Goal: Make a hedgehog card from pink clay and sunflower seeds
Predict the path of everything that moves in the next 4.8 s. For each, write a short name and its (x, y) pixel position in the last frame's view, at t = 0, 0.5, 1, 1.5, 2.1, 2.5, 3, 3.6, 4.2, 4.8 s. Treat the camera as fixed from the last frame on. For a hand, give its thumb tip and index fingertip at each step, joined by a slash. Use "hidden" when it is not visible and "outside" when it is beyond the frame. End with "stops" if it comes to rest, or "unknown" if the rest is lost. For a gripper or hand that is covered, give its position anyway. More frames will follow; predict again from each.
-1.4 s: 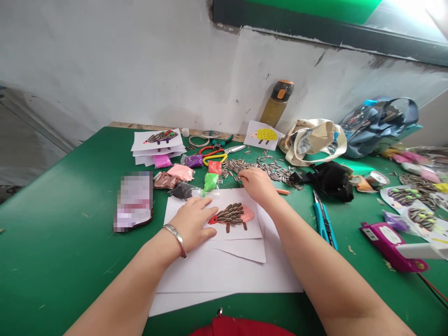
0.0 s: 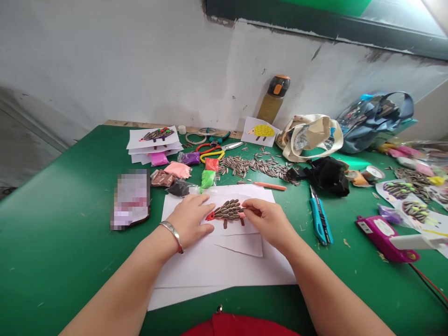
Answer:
right hand: (246, 211)/(240, 210) (246, 210)/(240, 216) (245, 211)/(239, 214) (243, 212)/(238, 216) (248, 213)/(248, 224) (246, 212)/(244, 222) (251, 193)/(246, 200) (245, 184)/(237, 183) (253, 213)/(247, 213) (247, 215)/(244, 218)

